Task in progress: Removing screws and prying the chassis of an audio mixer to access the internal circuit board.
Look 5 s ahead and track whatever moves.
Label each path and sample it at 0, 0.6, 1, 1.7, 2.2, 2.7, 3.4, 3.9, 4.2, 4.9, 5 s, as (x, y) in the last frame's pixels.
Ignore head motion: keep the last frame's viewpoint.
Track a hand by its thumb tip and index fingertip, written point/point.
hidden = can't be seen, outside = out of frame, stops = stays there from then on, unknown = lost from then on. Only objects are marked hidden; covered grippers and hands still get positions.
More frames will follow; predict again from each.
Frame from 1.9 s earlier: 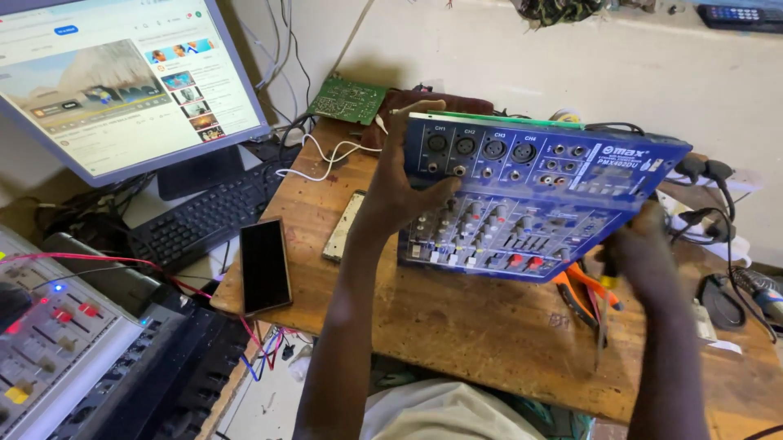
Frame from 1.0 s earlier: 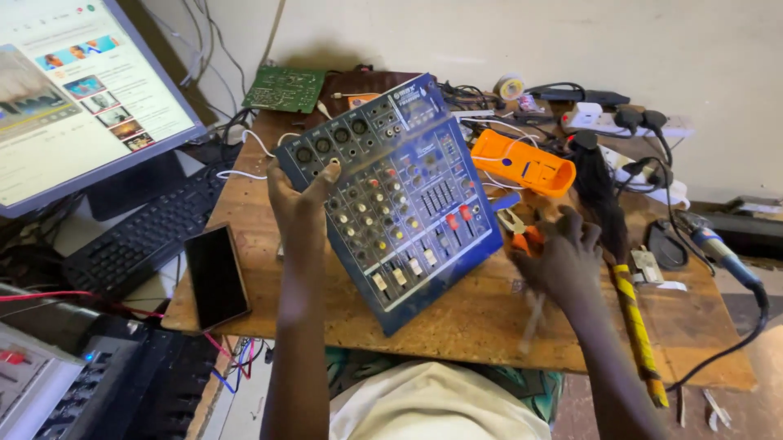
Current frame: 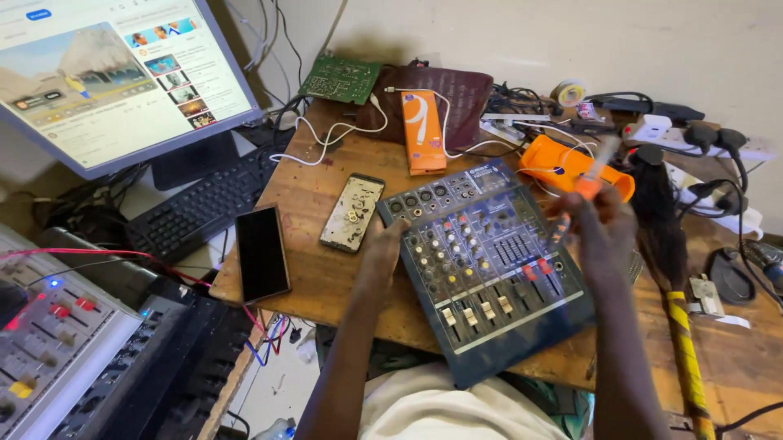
orange-handled pliers: (586, 189) (502, 200) (498, 202) (432, 181) (432, 170) (427, 165) (403, 170) (396, 195) stops
yellow and black screwdriver: (592, 297) (625, 308) stops
left hand: (412, 224)/(387, 218) (426, 216)/(423, 214) (423, 215)/(419, 214) (411, 188)/(423, 177) (404, 186)/(418, 180) (389, 207)/(395, 187) (393, 218)/(401, 194) (400, 214)/(406, 187) (410, 207)/(413, 190) (405, 207)/(405, 204) (407, 213)/(403, 213)
right hand: (568, 196)/(573, 191) (492, 206)/(490, 199) (489, 207)/(487, 199) (457, 172)/(448, 150) (441, 155)/(442, 112) (431, 151)/(449, 109) (408, 176)/(412, 135) (394, 186)/(375, 176) (388, 176)/(381, 152) (385, 151)/(369, 161) (387, 155)/(374, 162)

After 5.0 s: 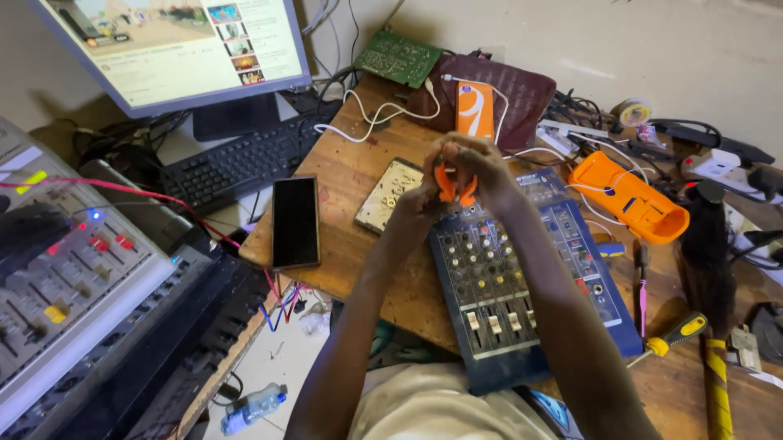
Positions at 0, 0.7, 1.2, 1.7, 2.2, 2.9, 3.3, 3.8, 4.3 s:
orange-handled pliers: (455, 186) (461, 185) (464, 180) (461, 182) (451, 184) (457, 178) (457, 179) (477, 184) (473, 185)
left hand: (455, 205)/(451, 205) (451, 193)/(457, 187) (460, 190)/(472, 171) (454, 194)/(466, 175) (446, 192)/(454, 177) (449, 187)/(455, 175) (451, 188)/(457, 179) (452, 199)/(452, 195) (463, 207)/(466, 192)
right hand: (450, 142)/(432, 147) (445, 155)/(435, 147) (460, 168)/(443, 134) (463, 179)/(448, 141) (439, 157)/(418, 147) (457, 141)/(427, 135) (456, 139)/(429, 142) (454, 163)/(466, 184) (420, 170)/(471, 123)

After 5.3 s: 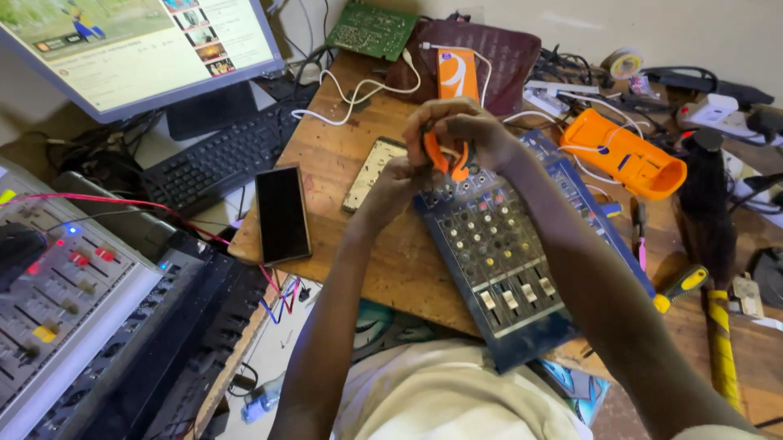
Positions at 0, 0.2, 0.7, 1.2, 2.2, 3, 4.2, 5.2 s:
blue audio mixer panel with circuit boards: (520, 244) (519, 244) (525, 250) (532, 245) (532, 242) (526, 220) (593, 152) (599, 167)
orange-handled pliers: (449, 159) (454, 160) (529, 169) (536, 170) (540, 169) (561, 154) (680, 209) (687, 236)
left hand: (442, 174)/(440, 179) (449, 174)/(451, 164) (455, 197)/(444, 189) (472, 189)/(455, 186) (455, 200)/(416, 175) (457, 159)/(439, 141) (515, 68)/(485, 56) (507, 129)/(488, 92)
right hand: (435, 127)/(404, 127) (448, 127)/(427, 103) (575, 107)/(566, 100) (585, 121)/(573, 108) (590, 121)/(578, 115) (635, 91)/(622, 83) (696, 139)/(719, 136) (714, 182)/(724, 161)

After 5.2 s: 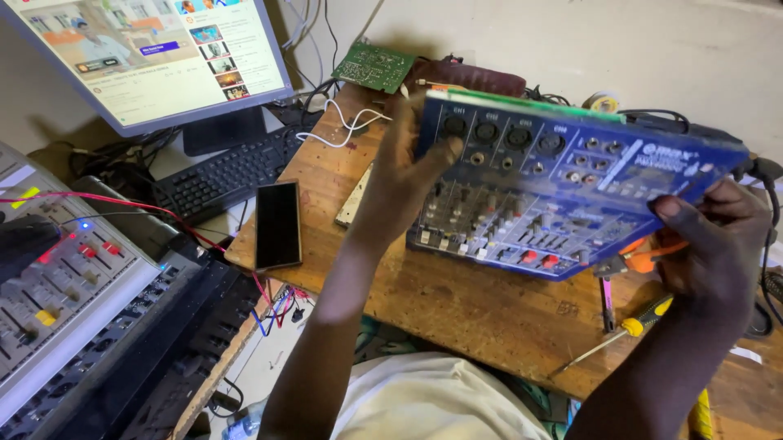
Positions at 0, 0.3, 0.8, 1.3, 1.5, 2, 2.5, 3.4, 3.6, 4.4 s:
blue audio mixer panel with circuit boards: (551, 183) (565, 202) (526, 229) (466, 235) (452, 239) (451, 232) (473, 219) (502, 175) (495, 174) (523, 192)
orange-handled pliers: (642, 254) (665, 260) (618, 256) (563, 252) (535, 235) hidden hidden (674, 269) stops
left hand: (459, 142)/(450, 113) (441, 157)/(458, 140) (382, 166)/(439, 162) (357, 176)/(412, 206) (343, 180)/(392, 206) (351, 176)/(373, 207) (402, 101)/(406, 149) (398, 155)/(401, 144) (408, 182)/(382, 163) (538, 116)/(537, 86)
right hand: (659, 203)/(668, 185) (706, 211)/(715, 182) (735, 345)/(678, 298) (616, 277)/(602, 294) (546, 262)/(549, 266) (430, 283)/(429, 244) (531, 175)/(544, 124) (525, 135)/(556, 121) (519, 135)/(548, 115) (584, 222)/(599, 234)

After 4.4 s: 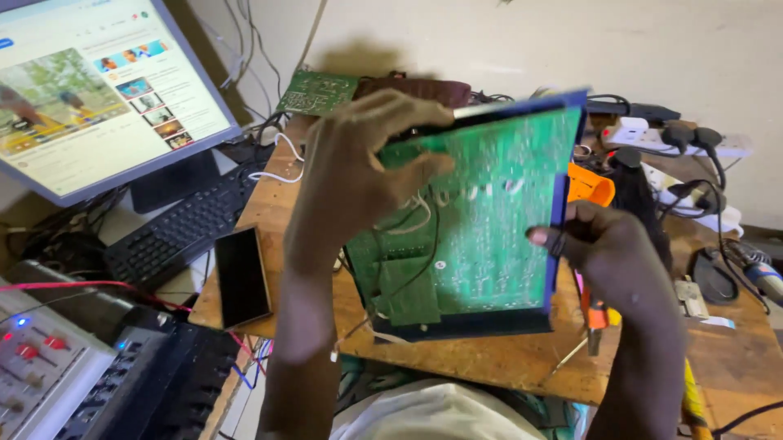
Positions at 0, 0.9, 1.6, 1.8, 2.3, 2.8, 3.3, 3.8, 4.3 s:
blue audio mixer panel with circuit boards: (465, 220) (504, 260) (509, 247) (510, 243) (501, 228) (511, 270) (496, 302) (477, 327) (461, 350)
left hand: (455, 155)/(451, 123) (518, 274)/(502, 284) (517, 272)/(504, 261) (519, 268)/(505, 253) (508, 213)/(499, 194) (510, 282)/(503, 296) (480, 320)/(468, 353) (458, 357)/(456, 372) (430, 397)/(439, 403)
right hand: (533, 234)/(549, 243) (562, 227)/(560, 221) (529, 216)/(525, 212) (548, 203)/(547, 200) (599, 222)/(608, 189) (565, 294)/(637, 250) (645, 306)/(631, 296) (575, 370)/(610, 339) (540, 374)/(533, 351)

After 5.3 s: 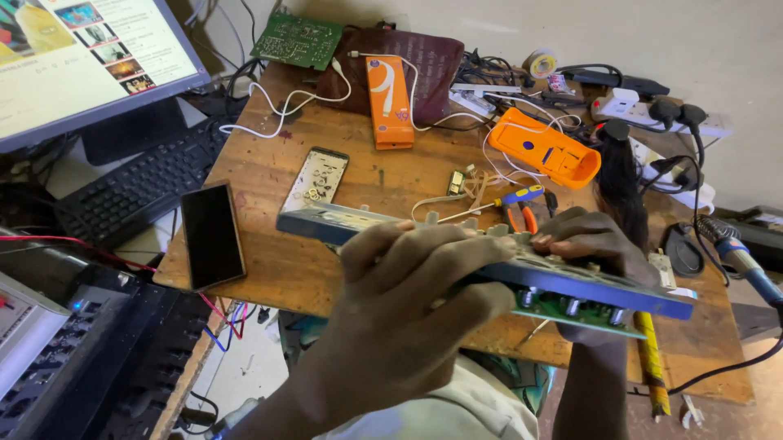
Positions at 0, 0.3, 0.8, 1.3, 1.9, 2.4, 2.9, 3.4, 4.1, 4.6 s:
blue audio mixer panel with circuit boards: (489, 263) (501, 258) (511, 209) (457, 218) (527, 202) (520, 193) (524, 198) (494, 195) (499, 198) (509, 202)
left hand: (460, 287)/(500, 297) (495, 289)/(508, 293) (490, 188)/(533, 190) (481, 167)/(494, 88) (437, 118)/(407, 67) (426, 127)/(389, 103) (432, 119)/(393, 93) (419, 119)/(394, 90) (416, 120)/(390, 89) (428, 128)/(389, 94)
right hand: (558, 319)/(556, 248) (560, 289)/(566, 234) (577, 224)/(648, 193) (532, 149)/(540, 146) (732, 220)/(616, 143) (566, 251)/(569, 199) (578, 232)/(580, 195) (536, 238)/(547, 247) (539, 235)/(558, 267) (595, 245)/(598, 223)

